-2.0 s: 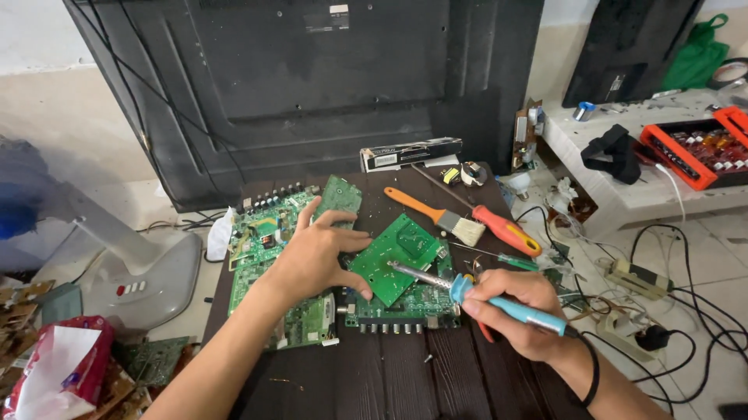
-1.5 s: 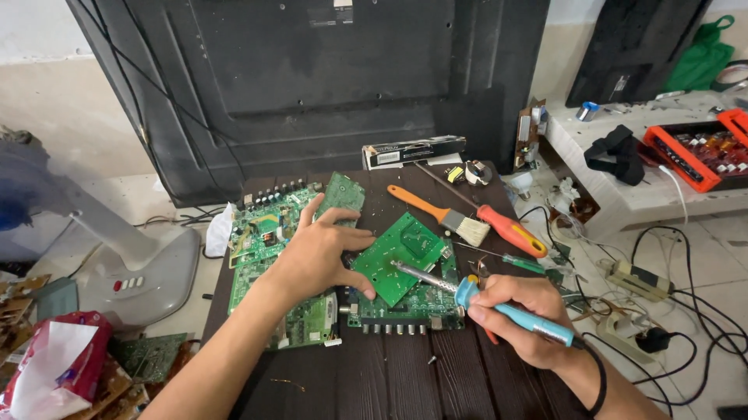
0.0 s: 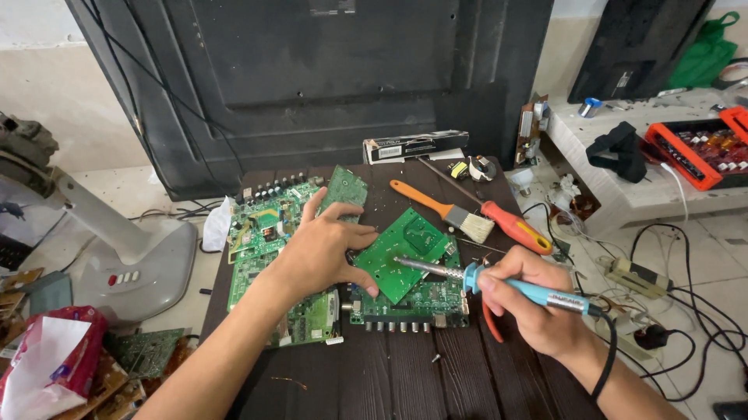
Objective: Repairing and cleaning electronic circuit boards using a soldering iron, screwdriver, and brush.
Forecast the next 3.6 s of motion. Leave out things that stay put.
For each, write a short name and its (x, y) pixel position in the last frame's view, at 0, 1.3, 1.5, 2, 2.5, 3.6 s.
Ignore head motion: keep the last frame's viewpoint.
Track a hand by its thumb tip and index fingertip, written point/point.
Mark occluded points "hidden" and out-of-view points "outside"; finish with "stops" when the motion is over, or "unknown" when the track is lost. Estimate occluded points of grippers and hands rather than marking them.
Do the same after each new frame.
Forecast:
right hand: (487, 285)/(495, 294) (489, 303)/(494, 301) stops

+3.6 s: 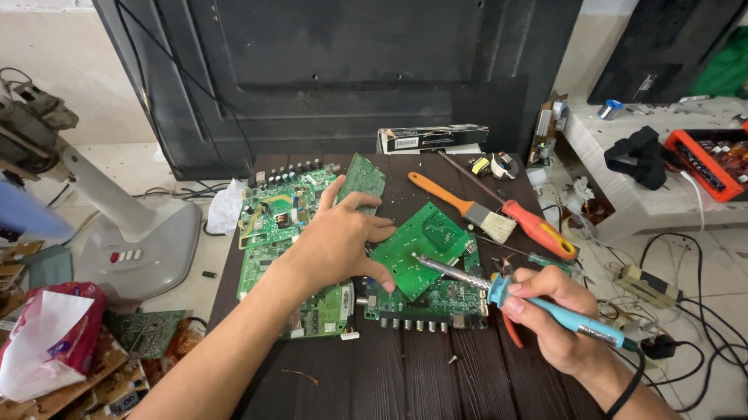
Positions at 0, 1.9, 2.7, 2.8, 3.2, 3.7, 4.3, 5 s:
blue soldering iron: (524, 299) hidden (592, 370) (599, 377) outside (617, 387) (600, 390) (600, 390)
small green circuit board: (421, 250) (419, 251) (402, 249) (401, 251) (401, 253) (404, 250) (407, 253) (405, 257)
left hand: (390, 297)/(391, 235) (387, 300)/(396, 237) (373, 302)/(383, 240) (372, 305)/(381, 241) (373, 306)/(384, 245) (376, 302)/(384, 241) stops

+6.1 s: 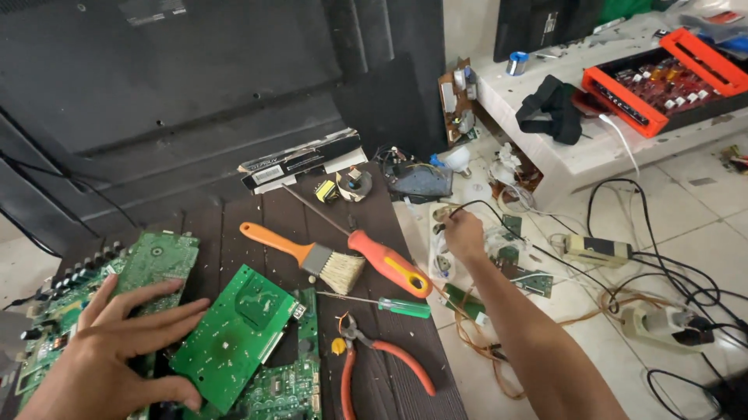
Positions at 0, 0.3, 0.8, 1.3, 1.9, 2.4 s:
small green circuit board: (237, 338) (238, 339) (238, 336) (240, 337) (244, 329) (253, 322)
black power plug with cord: (442, 225) (443, 228) (442, 227) (447, 226) (579, 273) (589, 383)
left hand: (202, 413)/(204, 322) (201, 416)/(207, 322) (204, 414)/(210, 318) (205, 412)/(211, 314) (210, 405)/(214, 322) (222, 405)/(222, 319)
right hand: (447, 218)/(450, 226) (449, 219)/(449, 221) (449, 224)/(442, 221) (453, 206)/(458, 210) (611, 263)/(600, 262) (586, 410)/(585, 383)

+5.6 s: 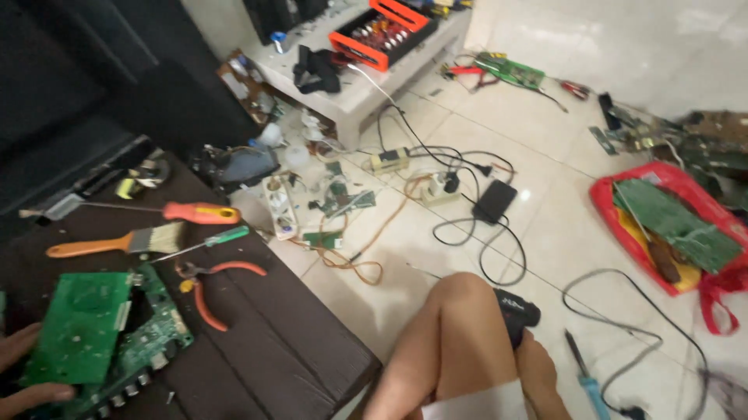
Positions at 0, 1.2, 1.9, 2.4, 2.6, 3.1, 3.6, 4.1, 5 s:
small green circuit board: (79, 328) outside outside (8, 343) (8, 341) outside outside outside outside
orange-handled brush: (120, 244) (120, 244) outside (19, 266) (34, 257) (29, 310) (0, 307) (4, 357) (51, 303)
left hand: (75, 399)/(69, 329) outside (25, 385)/outside (30, 392)/outside (27, 393)/outside outside outside outside outside
right hand: (517, 344)/(522, 338) (48, 266)/(54, 253) outside outside outside outside outside outside outside/(40, 289)

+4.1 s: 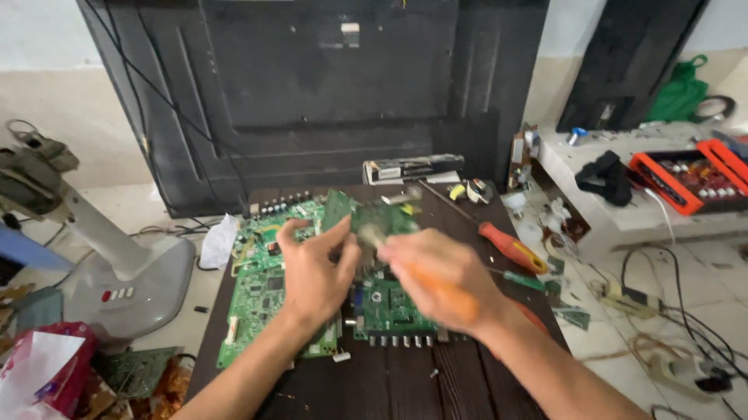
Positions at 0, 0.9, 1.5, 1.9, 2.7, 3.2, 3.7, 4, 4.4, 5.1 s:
small green circuit board: (380, 225) (357, 201) (363, 243) (376, 244) (373, 239) (375, 246) (383, 252) stops
orange-handled brush: (418, 273) (436, 255) (432, 277) stops
small green tester screwdriver: hidden hidden (474, 262) (474, 262) (434, 269) (406, 274) (453, 278) stops
left hand: (351, 240)/(352, 221) (321, 229)/(321, 209) (314, 236)/(323, 219) (359, 231)/(356, 219) (345, 232)/(358, 238) (379, 246)/(343, 227) (379, 256)/(345, 239) (376, 252)/(352, 243) (381, 255)/(342, 234) (380, 258)/(338, 234)
right hand: (396, 255)/(386, 255) (435, 247)/(448, 246) (496, 245)/(492, 227) (487, 251)/(487, 230) (474, 247)/(476, 246) (424, 264)/(421, 262) outside outside outside outside

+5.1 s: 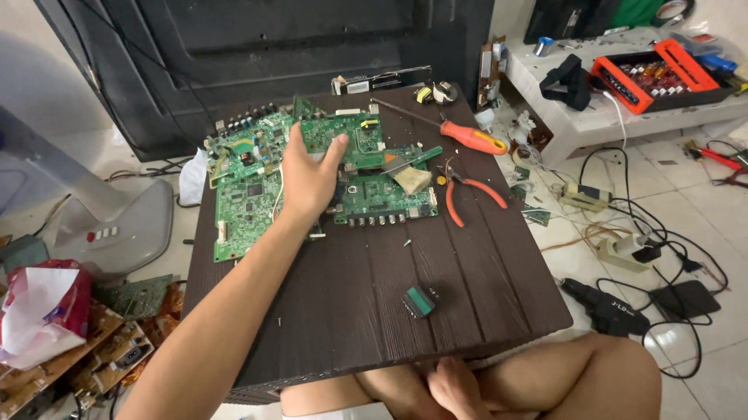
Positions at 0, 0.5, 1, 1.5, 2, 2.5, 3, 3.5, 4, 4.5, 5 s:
small green circuit board: (347, 141) (347, 139) (345, 136) (330, 125) (311, 110) (303, 196) (333, 255) (332, 244) (277, 197) (351, 135) (337, 89)
green circuit board with cutouts and row of jacks: (386, 196) (386, 196) (386, 196) (386, 196) (386, 196) (386, 196) (386, 196) (372, 191) (408, 183) (503, 126) (470, 125)
orange-handled brush: (400, 169) (400, 169) (400, 169) (400, 169) (400, 169) (380, 150) (383, 111) stops
small green tester screwdriver: (416, 160) (416, 160) (416, 160) (375, 157) (387, 158) hidden hidden hidden hidden hidden hidden
left hand: (343, 140)/(301, 125) (331, 130)/(299, 126) (322, 127)/(316, 130) (333, 128)/(306, 104) (312, 125)/(286, 84) (306, 187)/(296, 172) (339, 285)/(301, 228) (328, 271)/(290, 226) (273, 186)/(255, 134) (347, 100)/(333, 76) (374, 102)/(364, 83)

